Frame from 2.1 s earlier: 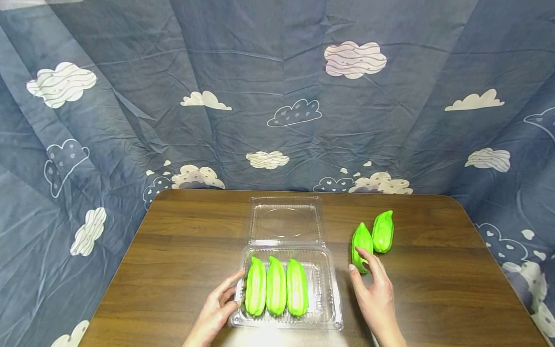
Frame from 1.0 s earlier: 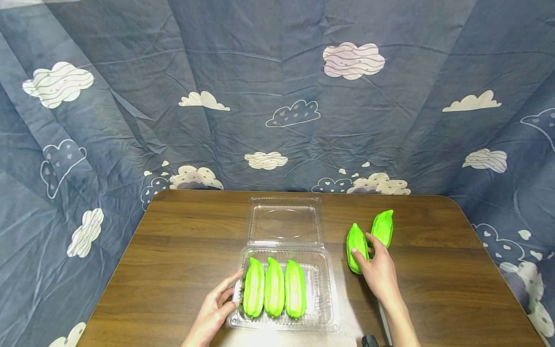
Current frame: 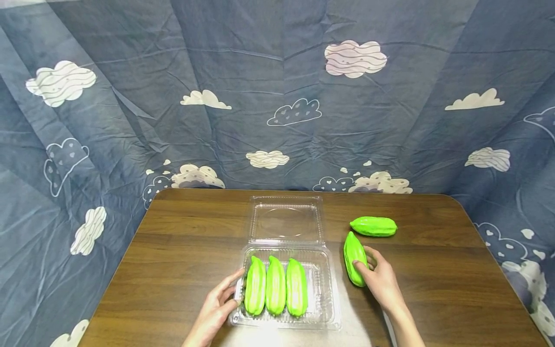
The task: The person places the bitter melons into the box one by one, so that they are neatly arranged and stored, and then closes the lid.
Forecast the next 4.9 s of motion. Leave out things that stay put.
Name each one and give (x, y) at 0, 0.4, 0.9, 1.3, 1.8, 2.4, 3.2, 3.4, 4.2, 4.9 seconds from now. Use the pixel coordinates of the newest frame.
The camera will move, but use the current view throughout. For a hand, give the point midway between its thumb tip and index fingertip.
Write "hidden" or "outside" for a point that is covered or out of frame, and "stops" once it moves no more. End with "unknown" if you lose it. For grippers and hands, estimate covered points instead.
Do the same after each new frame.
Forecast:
green bitter melon: (355, 259) (351, 261) (344, 267) (332, 274) (320, 280) (318, 283) (315, 284) (316, 285) stops
right hand: (365, 251) (363, 254) (357, 260) (344, 267) (330, 271) (323, 276) (320, 275) (321, 275) (327, 277) (364, 259)

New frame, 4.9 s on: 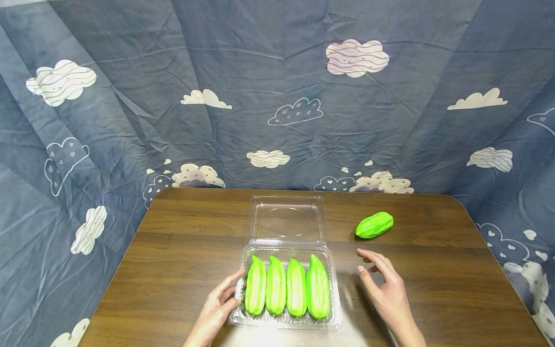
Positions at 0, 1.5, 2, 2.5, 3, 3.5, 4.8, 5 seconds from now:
green bitter melon: (375, 226) (373, 227) (373, 228) (373, 230) (374, 236) (379, 250) (355, 271) (351, 272)
right hand: (365, 259) (381, 222) (378, 223) (377, 227) (379, 232) (384, 244) (367, 265) (364, 266)

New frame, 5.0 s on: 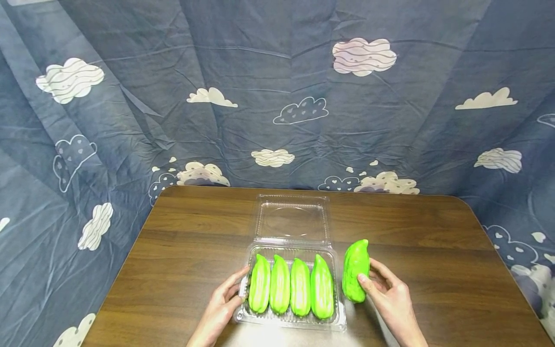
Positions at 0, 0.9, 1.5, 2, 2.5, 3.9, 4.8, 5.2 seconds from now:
green bitter melon: (356, 272) (314, 274) (290, 275) (275, 279) (272, 278) stops
right hand: (369, 267) (327, 269) (303, 268) (287, 267) (283, 262) (305, 261) (334, 225) (336, 220)

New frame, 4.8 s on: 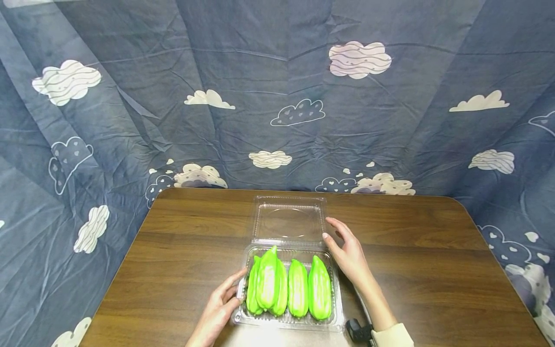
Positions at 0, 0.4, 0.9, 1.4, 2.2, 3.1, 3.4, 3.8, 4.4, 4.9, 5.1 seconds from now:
clear plastic box's hinged lid: (290, 221) (290, 221) (289, 220) (290, 215) (291, 208) (291, 222) (289, 234) (292, 260) (292, 275) (288, 281) (289, 281)
right hand: (332, 226) (333, 221) (332, 221) (332, 217) (335, 211) (339, 227) (340, 238) (339, 255) (337, 268) (336, 272) (338, 274)

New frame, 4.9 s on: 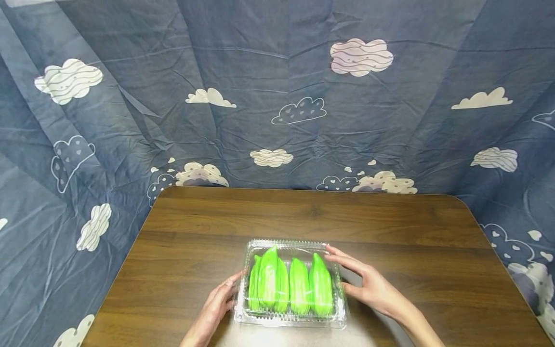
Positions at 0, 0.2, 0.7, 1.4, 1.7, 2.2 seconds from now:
left hand: (247, 276) (250, 279) (249, 287) (251, 291) stops
right hand: (338, 270) (339, 272) (338, 272) (338, 273) (343, 274) (346, 281)

